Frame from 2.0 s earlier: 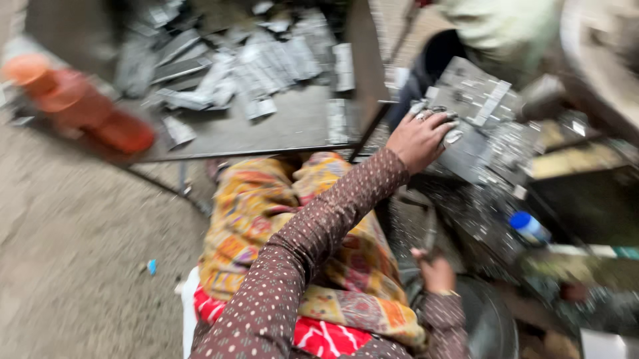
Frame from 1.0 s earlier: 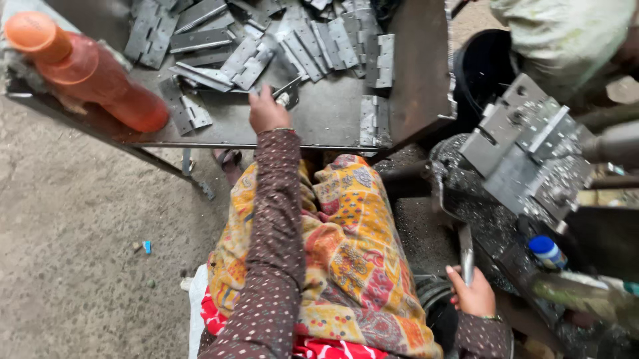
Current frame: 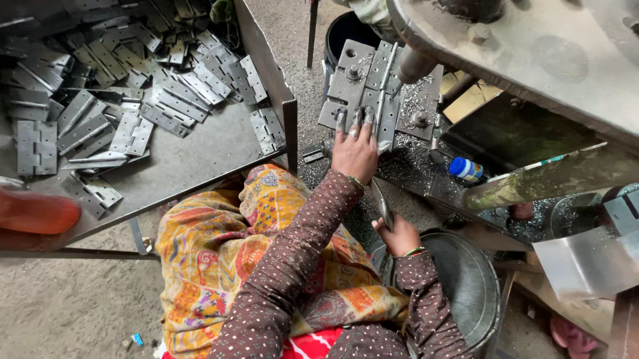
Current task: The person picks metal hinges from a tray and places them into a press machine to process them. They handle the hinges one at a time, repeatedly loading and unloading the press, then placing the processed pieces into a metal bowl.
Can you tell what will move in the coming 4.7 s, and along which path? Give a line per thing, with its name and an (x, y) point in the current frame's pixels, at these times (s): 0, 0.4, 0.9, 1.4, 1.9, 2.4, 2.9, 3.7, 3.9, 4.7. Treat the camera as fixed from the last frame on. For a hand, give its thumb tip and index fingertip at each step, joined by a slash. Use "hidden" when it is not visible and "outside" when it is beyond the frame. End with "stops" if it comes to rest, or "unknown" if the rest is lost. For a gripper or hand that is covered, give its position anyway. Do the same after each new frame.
metal press lever handle: (383, 207) (372, 217) (374, 217) (376, 213) (385, 207) (385, 209) (388, 210) (389, 205) (388, 203) (379, 211)
steel hinge: (379, 116) (379, 114) (383, 96) (386, 86) (387, 75) (390, 73) (389, 155) (369, 106) (369, 107) (383, 117)
left hand: (369, 147)/(369, 131) (364, 145)/(364, 136) (372, 127)/(368, 120) (380, 117)/(376, 110) (377, 105)/(375, 104) (378, 103)/(376, 104) (380, 169)/(377, 160) (368, 124)/(362, 104) (373, 133)/(352, 112) (376, 144)/(372, 138)
right hand: (375, 225)/(386, 224) (365, 230)/(377, 230) (366, 225)/(378, 228) (371, 225)/(384, 227) (377, 226)/(390, 231) (381, 222)/(392, 225) (396, 209)/(408, 203) (395, 212)/(406, 206) (395, 212)/(406, 206) (370, 226)/(388, 219)

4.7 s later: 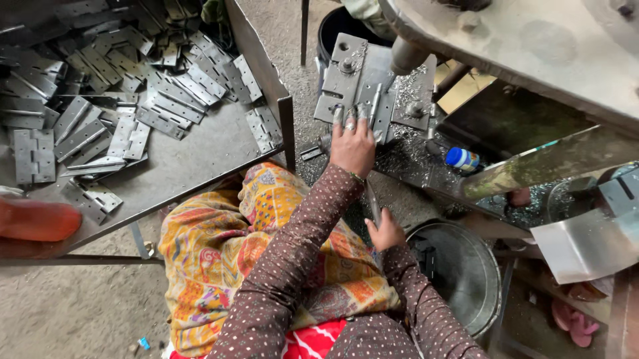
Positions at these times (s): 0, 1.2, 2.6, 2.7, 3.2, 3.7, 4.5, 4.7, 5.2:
metal press lever handle: (373, 204) (375, 207) (371, 210) (374, 210) (369, 211) (391, 204) (391, 200) (377, 199) (381, 203)
steel hinge: (374, 110) (377, 93) (377, 85) (377, 87) (380, 69) (374, 74) stops
steel hinge: (129, 138) (129, 138) (129, 138) (129, 138) (129, 138) (129, 138) (130, 151) (130, 140) (191, 130)
steel hinge: (162, 122) (162, 122) (162, 122) (162, 122) (162, 122) (162, 122) (162, 138) (163, 146) (174, 144)
left hand: (367, 137)/(364, 131) (370, 123)/(365, 122) (369, 119)/(366, 114) (367, 117)/(364, 113) (368, 107)/(364, 108) (187, 144)/(178, 134) (121, 161)/(111, 153) (135, 145)/(129, 141) (191, 135)/(194, 124)
right hand: (365, 220)/(383, 212) (366, 224)/(376, 224) (365, 221)/(376, 221) (369, 223)/(381, 223) (364, 224)/(375, 224) (383, 225)/(393, 227) (383, 219)/(392, 222) (370, 219)/(379, 221) (373, 219)/(383, 221)

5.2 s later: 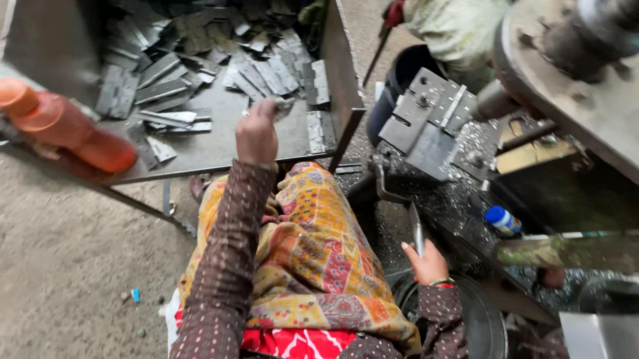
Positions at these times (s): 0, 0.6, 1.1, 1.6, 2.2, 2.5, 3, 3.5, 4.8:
metal press lever handle: (417, 231) (412, 230) (395, 236) (404, 232) (402, 233) (395, 239) (394, 231) (420, 223) (419, 225)
steel hinge: (452, 108) (452, 108) (456, 99) (460, 83) hidden hidden hidden hidden hidden
steel hinge: (272, 108) (434, 146) (440, 143) (443, 124) (445, 116) (448, 122) (456, 99) (441, 141) (441, 137)
left hand: (273, 113)/(279, 103) (417, 169)/(422, 153) (417, 166)/(419, 157) (425, 147)/(425, 140) (431, 141)/(429, 137) (428, 147)/(426, 146) (435, 127)/(431, 128) (423, 175)/(426, 165) (425, 158)/(425, 147)
right hand: (405, 244)/(413, 250) (400, 243)/(410, 247) (387, 243)/(397, 248) (394, 241)/(407, 243) (392, 245)/(403, 250) (387, 248)/(394, 252) (387, 241)/(397, 245) (426, 231)/(438, 229) (418, 236)/(433, 230)

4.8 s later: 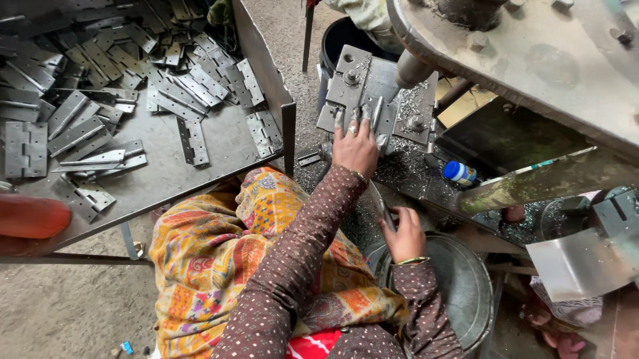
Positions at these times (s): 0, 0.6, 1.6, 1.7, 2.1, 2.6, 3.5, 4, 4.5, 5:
metal press lever handle: (382, 207) (377, 216) (366, 219) (368, 218) (373, 218) (385, 210) (381, 209) (381, 211) (371, 217) (373, 219)
steel hinge: (376, 120) (377, 118) (381, 96) (382, 95) (385, 81) (382, 80) (382, 80) (382, 80) (385, 74) (389, 75)
steel hinge: (193, 142) (193, 142) (193, 142) (193, 142) (193, 142) (193, 142) (290, 98) (375, 129) (375, 121) (378, 124)
left hand: (370, 142)/(367, 131) (366, 143)/(364, 132) (373, 124)/(371, 114) (369, 132)/(369, 126) (373, 117)/(373, 113) (274, 136)/(264, 118) (284, 142)/(284, 125) (363, 154)/(361, 140) (363, 145)/(363, 133) (367, 146)/(365, 138)
right hand: (384, 219)/(396, 209) (369, 231)/(385, 223) (360, 227)/(371, 228) (361, 230)/(372, 229) (367, 231)/(378, 232) (374, 229)/(385, 230) (373, 227)/(383, 229) (373, 227)/(386, 227) (364, 231)/(373, 231) (366, 228)/(378, 229)

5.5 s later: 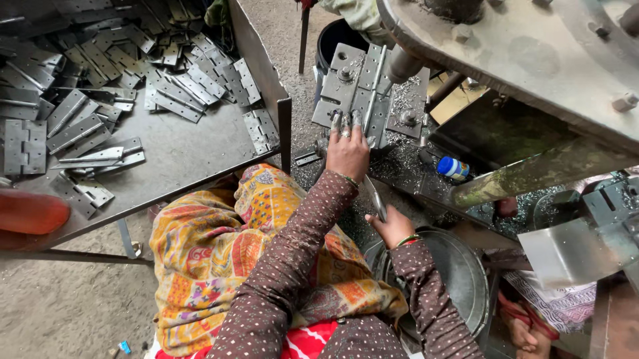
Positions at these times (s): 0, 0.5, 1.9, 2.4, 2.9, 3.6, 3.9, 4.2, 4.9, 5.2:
metal press lever handle: (375, 199) (364, 213) (370, 212) (363, 211) (378, 200) (378, 200) (377, 201) (364, 211) (362, 211) (369, 212)
steel hinge: (378, 69) (377, 67) (588, 259) hidden hidden hidden hidden hidden hidden hidden
steel hinge: (369, 117) (369, 114) (373, 93) (373, 72) (370, 139) (360, 110) (373, 117) (369, 111) (369, 99) (369, 103)
left hand: (359, 142)/(357, 135) (357, 141)/(355, 133) (362, 120)/(364, 117) (362, 102)/(360, 105) (360, 163)/(364, 147) (366, 126)/(349, 106) (369, 139)/(361, 127) (361, 132)/(358, 127) (362, 124)/(360, 113) (359, 130)/(358, 121)
right hand: (368, 217)/(383, 217) (359, 224)/(369, 223) (363, 226)/(377, 229) (357, 222)/(369, 224) (377, 210)/(389, 205) (376, 209)/(390, 206) (373, 211)/(389, 207) (360, 222)/(373, 221) (359, 222)/(369, 225) (364, 224)/(375, 226)

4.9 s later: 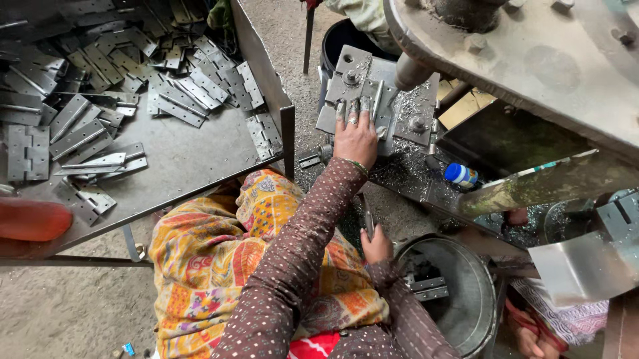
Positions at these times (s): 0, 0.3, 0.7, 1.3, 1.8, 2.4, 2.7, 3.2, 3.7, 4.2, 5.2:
metal press lever handle: (367, 217) (375, 219) (367, 222) (367, 221) (397, 210) (415, 215) (393, 210) (399, 213) (395, 214) (391, 213) (385, 211)
steel hinge: (377, 105) (377, 109) (382, 99) (383, 82) stops
steel hinge: (85, 200) (85, 200) (85, 200) (85, 200) (85, 200) (89, 199) (82, 206) (64, 194) (102, 205) stops
steel hinge: (93, 164) (93, 164) (93, 164) (93, 164) (93, 164) (93, 164) (94, 163) (104, 167) (127, 155) (121, 149) (121, 149)
steel hinge: (126, 161) (126, 161) (126, 161) (126, 161) (126, 161) (126, 161) (126, 161) (126, 161) (151, 167) (162, 165) (209, 152)
left hand: (370, 131)/(367, 118) (366, 136)/(365, 127) (372, 128)/(370, 121) (371, 115)/(369, 110) (265, 144)/(257, 132) (92, 173)/(93, 165) (118, 163)/(114, 155) (106, 193)/(98, 167) (134, 171)/(138, 166) (153, 170)/(150, 163) (205, 152)/(191, 144)
right hand: (364, 228)/(374, 231) (369, 231)/(380, 233) (361, 230)/(372, 232) (365, 232)/(377, 233) (387, 233)/(398, 236) (400, 232)/(408, 234) (384, 231)/(393, 234) (390, 232)/(398, 234) (387, 233)/(395, 236) (381, 231)/(390, 234) (377, 228)/(391, 232)

